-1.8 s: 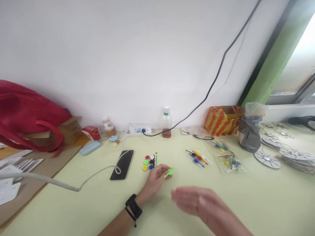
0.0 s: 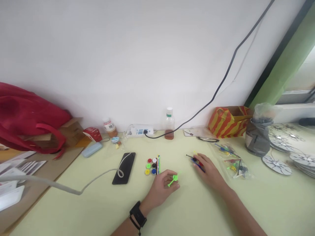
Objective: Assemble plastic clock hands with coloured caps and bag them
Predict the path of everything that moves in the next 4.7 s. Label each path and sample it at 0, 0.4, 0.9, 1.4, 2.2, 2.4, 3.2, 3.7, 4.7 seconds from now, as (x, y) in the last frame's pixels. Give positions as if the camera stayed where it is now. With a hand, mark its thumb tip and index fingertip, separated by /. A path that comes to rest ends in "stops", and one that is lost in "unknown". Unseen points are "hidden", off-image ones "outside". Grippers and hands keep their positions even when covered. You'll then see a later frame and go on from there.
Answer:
green clock hand with cap: (175, 178) (183, 188) (181, 185) stops
blue clock hand with cap: (201, 167) (196, 175) (188, 188) stops
red clock hand with cap: (198, 163) (192, 169) (184, 178) stops
black clock hand with cap: (194, 159) (182, 170) (176, 176) stops
yellow clock hand with cap: hidden (180, 162) (179, 170) stops
small clear plastic bag: hidden hidden hidden (209, 144) (179, 158) (175, 153) (174, 156) (175, 152) (171, 154)
left hand: (180, 186)/(178, 177) (181, 188)/(183, 187) (176, 184)/(180, 176) (183, 162)/(187, 157) (175, 153)/(175, 150) (169, 149)/(167, 150) (169, 150)/(166, 141) (162, 146)/(161, 149) (170, 159)/(169, 152)
right hand: (196, 165)/(194, 156) (186, 172)/(180, 167) (191, 159)/(188, 155) (201, 143)/(200, 139) (186, 144)/(183, 135) (182, 150)/(180, 144) (181, 156)/(179, 158) (189, 152)/(184, 146) (177, 149)/(177, 147)

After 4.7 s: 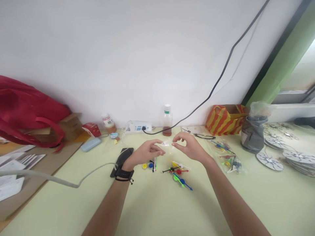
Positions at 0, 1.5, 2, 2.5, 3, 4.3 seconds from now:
small clear plastic bag: (167, 148) (171, 149) (174, 140) (180, 136) (178, 135) (171, 143)
left hand: (165, 153)/(165, 147) (165, 148)/(170, 142) (164, 142)/(158, 127) (161, 142)/(162, 139) (161, 143)/(162, 139) (167, 154)/(165, 134)
right hand: (173, 144)/(173, 142) (176, 162)/(164, 148) (180, 134)/(170, 137) (189, 129)/(176, 134) (197, 134)/(178, 128) (182, 145)/(182, 148)

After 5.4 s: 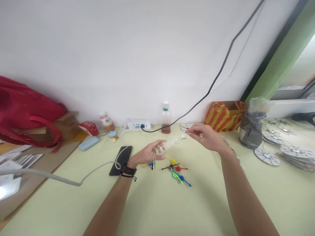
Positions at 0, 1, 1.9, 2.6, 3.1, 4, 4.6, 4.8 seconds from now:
black clock hand with cap: (171, 167) (171, 167) (171, 167) (171, 167) (171, 167) (167, 164) (186, 126) (181, 133)
yellow clock hand with cap: (174, 161) (174, 161) (173, 161) (186, 134) (172, 146) (161, 146) (161, 149) (163, 152)
white clock hand with cap: (179, 138) (168, 146) hidden hidden hidden hidden hidden hidden
small clear plastic bag: (167, 144) (165, 148) (165, 146) (165, 146) (166, 151) (160, 144) (163, 145) (164, 148)
left hand: (166, 157)/(168, 142) (166, 155)/(171, 143) (161, 148)/(166, 142) (161, 150)/(166, 142) (168, 155)/(173, 145) (159, 141)/(165, 137) (162, 145)/(167, 140) (163, 148)/(170, 142)
right hand: (188, 134)/(186, 136) (178, 140)/(179, 142) (179, 167)/(181, 165) (193, 135)/(192, 138) (177, 141)/(178, 143) (169, 167)/(168, 169) (192, 125)/(188, 124) (187, 129)/(186, 128)

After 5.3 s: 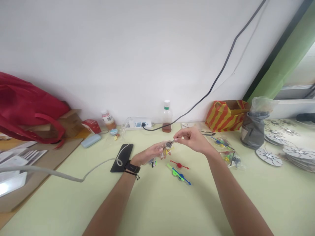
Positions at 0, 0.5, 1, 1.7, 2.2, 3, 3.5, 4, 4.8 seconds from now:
green clock hand with cap: (175, 173) (175, 173) (175, 173) (175, 173) (175, 173) (175, 174) (178, 137) (174, 144) (174, 151)
blue clock hand with cap: (182, 176) (182, 176) (182, 176) (182, 176) (182, 176) (182, 176) (176, 140) hidden hidden
red clock hand with cap: (179, 165) (179, 165) (179, 165) (186, 130) (178, 136) hidden hidden hidden hidden
black clock hand with cap: (169, 144) (164, 152) (164, 147) (164, 143) (169, 146) hidden hidden hidden hidden
yellow clock hand with cap: (166, 151) (162, 149) (161, 146) (159, 142) (164, 144) (163, 146) (164, 148) stops
small clear plastic bag: (165, 151) (164, 152) (160, 139) (162, 142) (167, 145) (166, 147) (167, 148) (170, 149) (170, 150)
left hand: (164, 150)/(173, 144) (161, 141)/(173, 144) (161, 137)/(164, 137) (169, 147)/(167, 142) (174, 151)/(171, 147) (172, 155)/(170, 144) (172, 154)/(171, 146) (174, 156)/(173, 151) (175, 155)/(175, 148)
right hand: (174, 140)/(174, 141) (177, 141)/(177, 142) (179, 162)/(176, 159) (190, 125)/(189, 125) (181, 131)/(177, 133) (178, 172)/(177, 173) (181, 140)/(182, 139) (177, 142)/(177, 145) (178, 141)/(175, 144)

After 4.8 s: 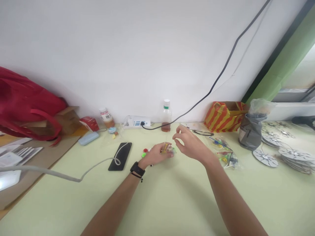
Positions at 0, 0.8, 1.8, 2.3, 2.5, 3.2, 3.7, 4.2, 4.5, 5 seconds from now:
green clock hand with cap: (173, 151) (176, 152) (174, 151) (171, 147) (174, 150) (167, 155) (166, 156) (167, 156) (168, 155) (168, 154)
blue clock hand with cap: hidden (175, 154) (171, 153) (170, 150) (174, 153) hidden hidden hidden hidden (168, 158)
yellow clock hand with cap: (165, 148) (168, 152) (164, 151) (163, 150) (167, 152) hidden hidden hidden hidden (162, 156)
small clear plastic bag: (169, 149) (172, 151) (169, 149) (168, 148) (171, 150) (164, 154) stops
left hand: (174, 155)/(174, 147) (168, 145)/(170, 138) (167, 145)/(166, 146) (165, 144)/(164, 144) (167, 145)/(166, 145) (169, 148)/(167, 144) (169, 150)/(167, 148) (167, 149)/(167, 150) (169, 148)/(167, 146) (166, 147)/(165, 141)
right hand: (177, 141)/(174, 143) (178, 142)/(177, 144) (175, 146)/(175, 144) (176, 143)/(177, 141) (174, 143)/(177, 142) (169, 149)/(170, 148) (170, 150)/(172, 150) (173, 150)/(174, 149) (170, 153)/(170, 147) (168, 147)/(169, 147)

